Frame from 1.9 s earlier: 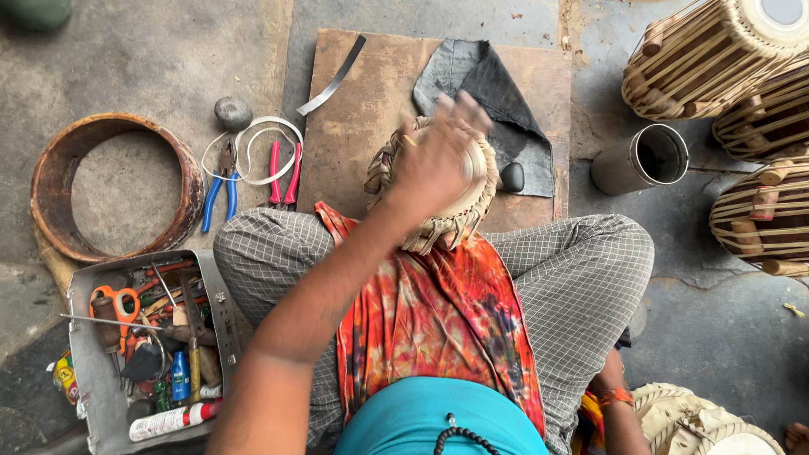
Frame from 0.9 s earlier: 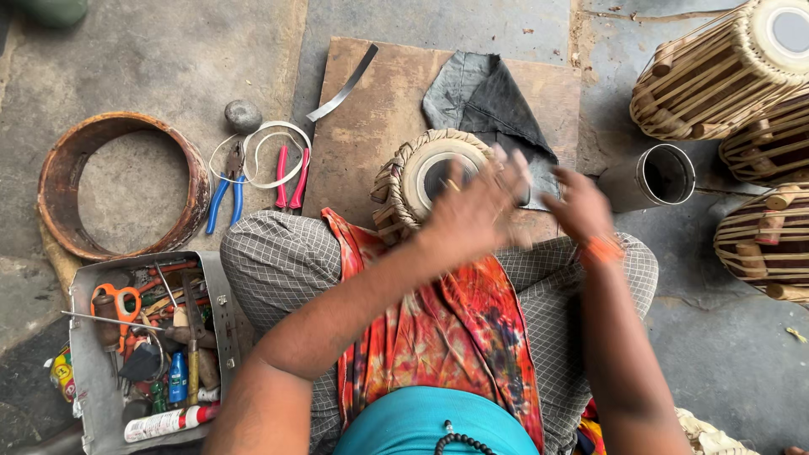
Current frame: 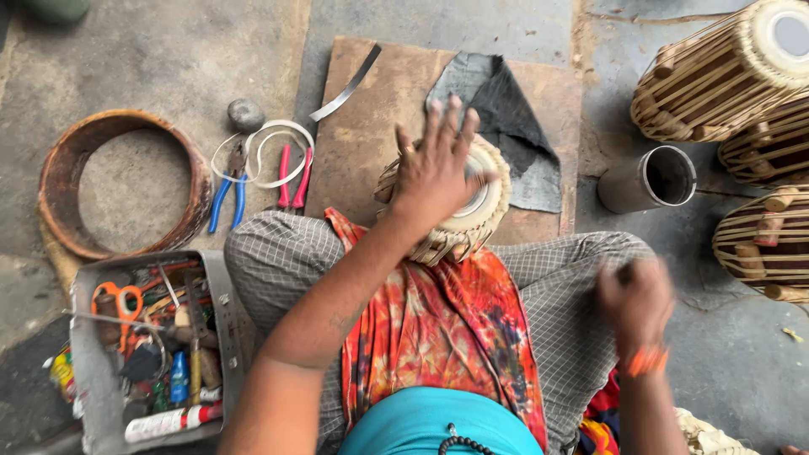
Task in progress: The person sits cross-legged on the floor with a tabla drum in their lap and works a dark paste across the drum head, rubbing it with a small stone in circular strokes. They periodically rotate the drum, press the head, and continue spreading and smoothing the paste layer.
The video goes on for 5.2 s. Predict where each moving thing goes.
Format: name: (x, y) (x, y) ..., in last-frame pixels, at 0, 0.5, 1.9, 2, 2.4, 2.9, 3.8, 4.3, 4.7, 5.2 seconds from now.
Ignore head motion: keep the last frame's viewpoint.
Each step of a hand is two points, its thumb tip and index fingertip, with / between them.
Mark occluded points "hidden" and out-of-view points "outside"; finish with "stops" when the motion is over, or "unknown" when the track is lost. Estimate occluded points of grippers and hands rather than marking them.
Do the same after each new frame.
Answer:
small tabla drum with braided rim: (446, 198) (448, 197) (459, 207) (460, 204) (464, 202) (456, 204) (456, 201) (452, 202) (455, 197) (444, 203)
small smooth black stone: (622, 276) (632, 173) hidden hidden hidden (445, 123) hidden hidden hidden (455, 133)
left hand: (499, 181)/(473, 118) (497, 186)/(483, 114) (450, 141)/(456, 135) (444, 133)/(458, 132) (438, 140)/(427, 119) (445, 142)/(455, 138) (436, 137)/(450, 138) (436, 138)/(438, 138) (436, 137)/(434, 140) (433, 134)/(429, 138)
right hand: (595, 259)/(616, 273) (605, 181)/(610, 175) (443, 163)/(461, 156) (423, 183)/(425, 157) (417, 203)/(423, 188) (428, 159)/(436, 150) (412, 178)/(430, 169) (427, 192)/(437, 174) (418, 218)/(441, 202) (446, 178)/(451, 166)

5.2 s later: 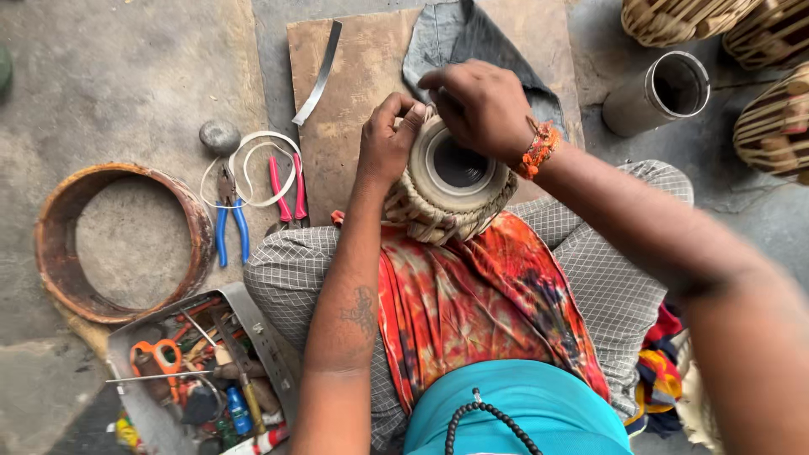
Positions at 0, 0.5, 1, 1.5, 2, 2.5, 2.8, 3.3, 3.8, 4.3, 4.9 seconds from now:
small tabla drum with braided rim: (451, 176) (458, 165) (454, 177) (468, 166) (455, 178) (461, 166) (453, 169) (454, 172) (450, 174) (455, 167) (459, 161)
left hand: (422, 106)/(417, 110) (419, 106)/(413, 117) (414, 102)/(417, 105) (421, 105)/(421, 114) (413, 103)/(416, 105) (413, 105)/(408, 120) (411, 116)/(401, 119) (418, 107)/(416, 117) (419, 115)/(432, 105) (421, 105)/(423, 110) (416, 116)/(432, 108)
right hand: (445, 148)/(448, 135) (427, 181)/(430, 174) (423, 154)/(424, 140) (425, 187)/(425, 172) (403, 154)/(415, 139) (404, 189)/(397, 166) (406, 194)/(407, 174) (403, 197)/(421, 173) (403, 169)/(407, 147) (407, 158)/(413, 146) (398, 155)/(412, 132)

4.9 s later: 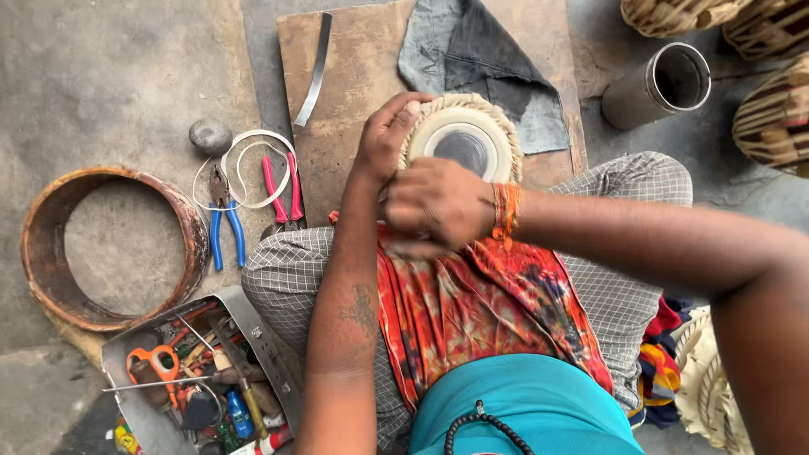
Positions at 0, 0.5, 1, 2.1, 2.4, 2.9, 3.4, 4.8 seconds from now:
small tabla drum with braided rim: (456, 158) (451, 174) (457, 157) (458, 156) (455, 159) (451, 179) (457, 160) (457, 163)
left hand: (413, 112)/(429, 103) (417, 109)/(421, 94) (414, 103)/(415, 114) (412, 97)/(400, 119) (414, 107)/(406, 98) (424, 109)/(430, 98) (427, 107)/(425, 106) (421, 108)/(418, 109)
right hand: (396, 155)/(410, 130) (412, 153)/(416, 127) (422, 202)/(422, 178) (433, 153)/(429, 133) (426, 206)/(438, 180) (431, 165)/(434, 141) (425, 225)/(443, 200) (431, 170)/(435, 141)

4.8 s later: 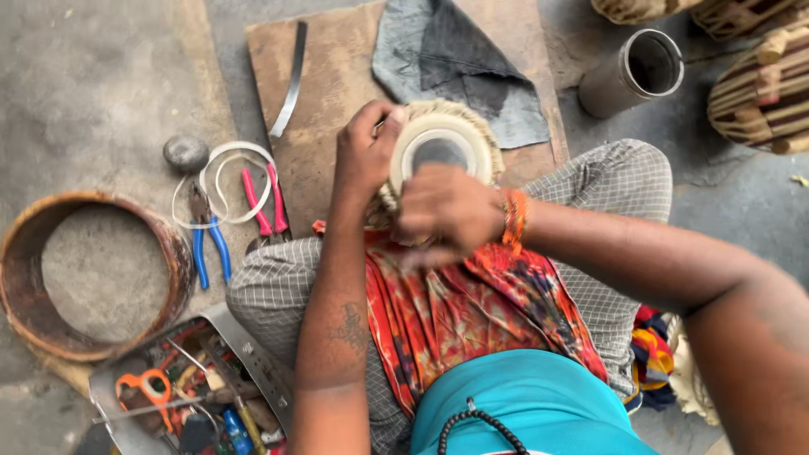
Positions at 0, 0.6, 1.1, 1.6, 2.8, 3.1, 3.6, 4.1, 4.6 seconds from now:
small tabla drum with braided rim: (439, 163) (435, 163) (430, 178) (428, 171) (428, 170) (434, 165) (430, 179) (435, 162) (440, 169)
left hand: (398, 111)/(395, 111) (393, 110)/(392, 114) (391, 111)/(390, 109) (376, 111)/(388, 115) (391, 115)/(391, 102) (389, 113)/(388, 106) (391, 109)/(387, 108) (397, 108)/(390, 113) (401, 119)/(405, 91)
right hand: (412, 173)/(413, 144) (401, 221)/(407, 194) (381, 168)/(400, 148) (374, 192)/(376, 168) (389, 169)/(404, 154) (396, 197)/(407, 175) (391, 154)/(408, 136) (395, 197)/(418, 173) (387, 200)/(402, 172)

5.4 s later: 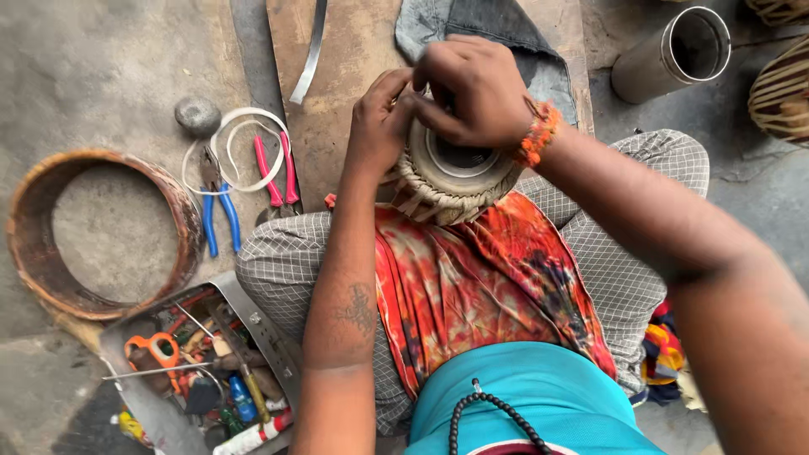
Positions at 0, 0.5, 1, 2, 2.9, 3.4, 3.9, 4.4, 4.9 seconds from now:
small tabla drum with braided rim: (458, 157) (460, 143) (462, 145) (466, 135) (460, 151) (461, 133) (458, 151) (459, 144) (466, 139)
left hand: (415, 89)/(421, 69) (409, 79)/(415, 85) (407, 80)/(406, 83) (417, 88)/(415, 62) (416, 85)/(427, 75) (404, 79)/(415, 81) (407, 87)/(416, 82) stops
right hand: (419, 140)/(427, 117) (411, 190)/(415, 167) (405, 153)/(408, 130) (416, 181)/(415, 163) (405, 143)/(424, 111) (404, 188)/(414, 153) (396, 140)/(411, 112) (401, 163)/(405, 138) (409, 187)/(416, 156)

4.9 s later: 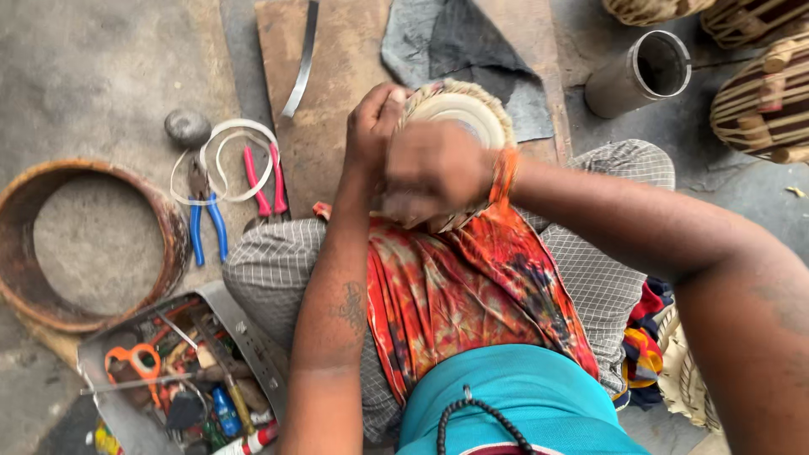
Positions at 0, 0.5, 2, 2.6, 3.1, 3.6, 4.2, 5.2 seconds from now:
small tabla drum with braided rim: (449, 150) (443, 162) (430, 160) (413, 156) (418, 160) (417, 156) (419, 163) (413, 165)
left hand: (396, 94)/(407, 97) (397, 97)/(401, 83) (431, 89)/(426, 84) (460, 116)/(456, 111) (471, 93)/(461, 93) (460, 113)/(457, 115) (484, 100)/(475, 103) (487, 91)/(467, 102)
right hand: (394, 193)/(401, 164) (387, 160)/(402, 136) (458, 96)/(443, 81) (455, 109)/(445, 98) (461, 100)/(448, 96) (460, 110)/(448, 96) stops

